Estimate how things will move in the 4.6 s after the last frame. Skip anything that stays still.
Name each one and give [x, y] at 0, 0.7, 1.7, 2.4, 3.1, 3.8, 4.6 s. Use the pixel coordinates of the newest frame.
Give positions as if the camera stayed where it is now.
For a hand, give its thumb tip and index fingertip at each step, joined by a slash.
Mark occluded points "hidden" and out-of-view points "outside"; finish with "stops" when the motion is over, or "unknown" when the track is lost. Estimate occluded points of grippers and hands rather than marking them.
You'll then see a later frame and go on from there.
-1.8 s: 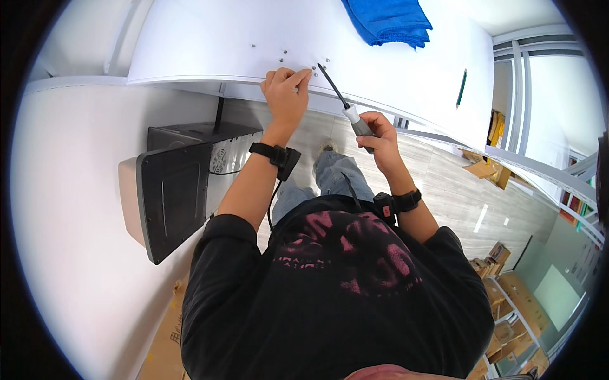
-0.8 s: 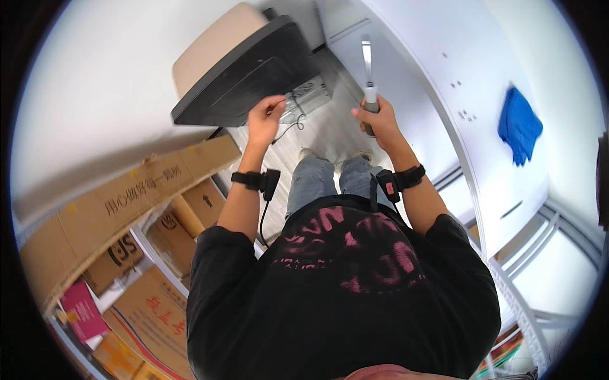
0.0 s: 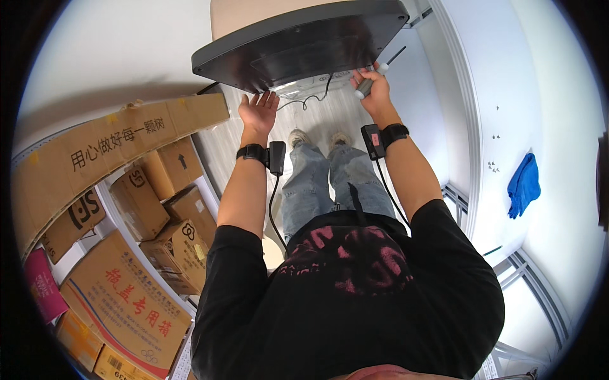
gray-handled screwdriver: [380, 71] [386, 80] [402, 57] [392, 87] [249, 124] [243, 118] [238, 120]
black plastic cover panel: [304, 53] [304, 58] [307, 61] [303, 61] [287, 56] stops
left hand: [243, 95]/[259, 92] [246, 90]/[263, 88] [229, 85]/[244, 82] [236, 87]/[234, 85] [222, 77]/[239, 69] [221, 70]/[232, 61] [225, 70]/[234, 64]
right hand: [364, 73]/[373, 61] [373, 74]/[377, 71] [387, 53]/[391, 51] [372, 100]/[376, 87] [253, 147]/[254, 128] [255, 138]/[252, 120] [238, 147]/[247, 122]

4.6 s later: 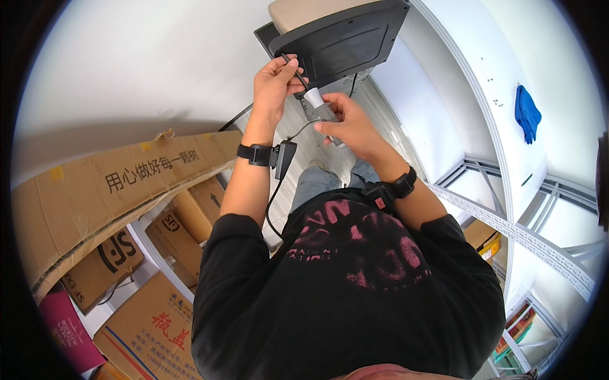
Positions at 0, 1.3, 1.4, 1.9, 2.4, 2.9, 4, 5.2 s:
gray-handled screwdriver: [314, 98] [316, 99] [315, 98] [320, 95] [317, 96] [318, 97] [342, 104] [397, 48]
left hand: [293, 61]/[296, 58] [295, 61]/[298, 56] [294, 61]/[297, 56] [285, 61]/[297, 55] [279, 60]/[294, 53] [277, 58]/[295, 52] [281, 57]/[293, 56] [286, 69]/[291, 66]
right hand: [320, 118]/[319, 102] [330, 111]/[321, 103] [331, 112]/[321, 102] [326, 120]/[324, 98] [329, 120]/[325, 96] [331, 114]/[323, 100] [347, 119]/[340, 107] [387, 46]/[387, 47]

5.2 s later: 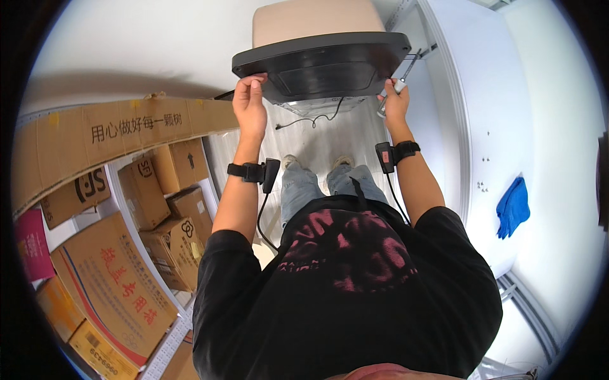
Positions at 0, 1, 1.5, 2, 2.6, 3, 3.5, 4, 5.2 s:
gray-handled screwdriver: [400, 85] [399, 100] [399, 108] [397, 99] [395, 89] [423, 116] [524, 192] [543, 137] [521, 112]
black plastic cover panel: [324, 72] [326, 86] [327, 93] [323, 89] [326, 84] [350, 101] [496, 128] [515, 77] [485, 74]
left hand: [255, 81]/[262, 78] [258, 99]/[261, 97] [258, 102]/[260, 102] [246, 91]/[253, 91] [251, 96]/[254, 103] [265, 112]/[266, 117] [394, 71]/[396, 79] [447, 47]/[448, 53] [440, 49]/[438, 52]
right hand: [388, 80]/[389, 80] [388, 96]/[389, 95] [389, 104]/[389, 105] [388, 94]/[388, 97] [386, 84]/[385, 85] [413, 111]/[412, 108] [523, 180]/[518, 176] [541, 125]/[533, 128] [514, 107]/[513, 107]

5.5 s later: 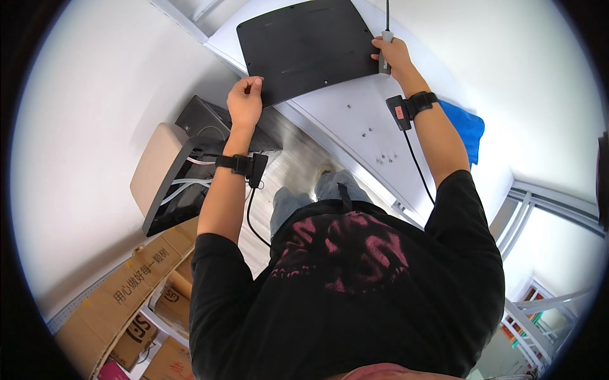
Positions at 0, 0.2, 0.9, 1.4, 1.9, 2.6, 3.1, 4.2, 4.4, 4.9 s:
gray-handled screwdriver: [387, 37] [406, 48] [439, 144] [435, 148] [424, 144] [266, 200] [280, 186] [278, 167] stops
black plastic cover panel: [306, 49] [312, 48] [313, 60] [313, 60] [313, 60] [313, 60] hidden hidden hidden hidden
left hand: [259, 82]/[260, 82] [276, 95]/[279, 95] [352, 128]/[355, 125] [349, 128]/[352, 125] [331, 139]/[335, 134] [259, 206]/[263, 200] [266, 173]/[270, 167] [259, 150]/[260, 144] stops
right hand: [374, 41]/[375, 42] [392, 48]/[391, 47] [428, 139]/[427, 134] [423, 145]/[422, 139] [408, 144]/[407, 138] [269, 213]/[269, 197] [286, 193]/[281, 183] [290, 179]/[289, 169] stops

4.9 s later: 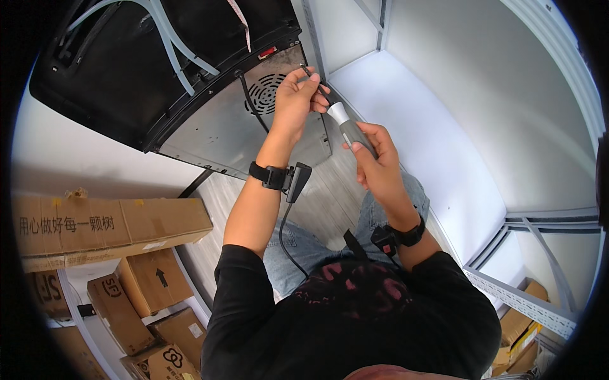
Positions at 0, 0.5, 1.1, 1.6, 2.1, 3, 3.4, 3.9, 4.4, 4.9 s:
left hand: [316, 75]/[315, 72] [323, 74]/[323, 77] [328, 78]/[328, 85] [326, 77]/[327, 85] [321, 75]/[323, 84] [323, 74]/[325, 80] [323, 74]/[326, 81] [318, 75]/[320, 82] [323, 73]/[324, 82] [320, 78]/[320, 72]
right hand: [354, 146]/[356, 127] [356, 147]/[363, 120] [349, 151]/[351, 134] [350, 148]/[365, 128] [353, 148]/[366, 125] [352, 153]/[363, 127] [351, 150]/[367, 126] [355, 148]/[370, 129] [359, 149]/[377, 125] [359, 144]/[378, 121]

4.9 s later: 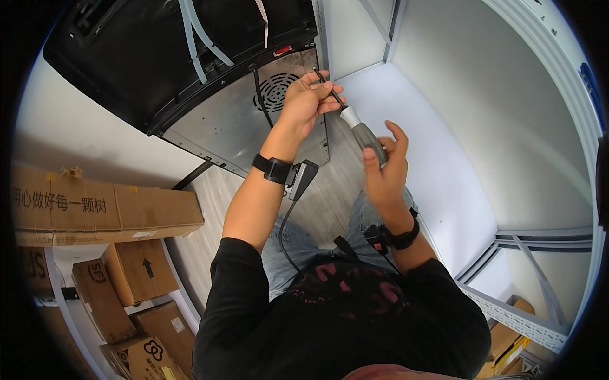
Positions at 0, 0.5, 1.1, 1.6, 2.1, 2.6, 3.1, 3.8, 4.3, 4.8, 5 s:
left hand: [328, 82]/[329, 76] [326, 79]/[328, 76] [321, 80]/[328, 74] [313, 76]/[326, 73] [317, 76]/[327, 73] [325, 75]/[329, 75] [316, 75]/[325, 74] [313, 70]/[322, 71] [309, 73]/[323, 70] stops
right hand: [361, 148]/[381, 128] [356, 150]/[380, 127] [362, 150]/[373, 130] [361, 151]/[372, 134] [355, 153]/[369, 135] [362, 150]/[382, 126] [360, 155]/[372, 132] [358, 153]/[369, 132] [362, 151]/[376, 132] [364, 143]/[359, 134] [365, 146]/[361, 136]

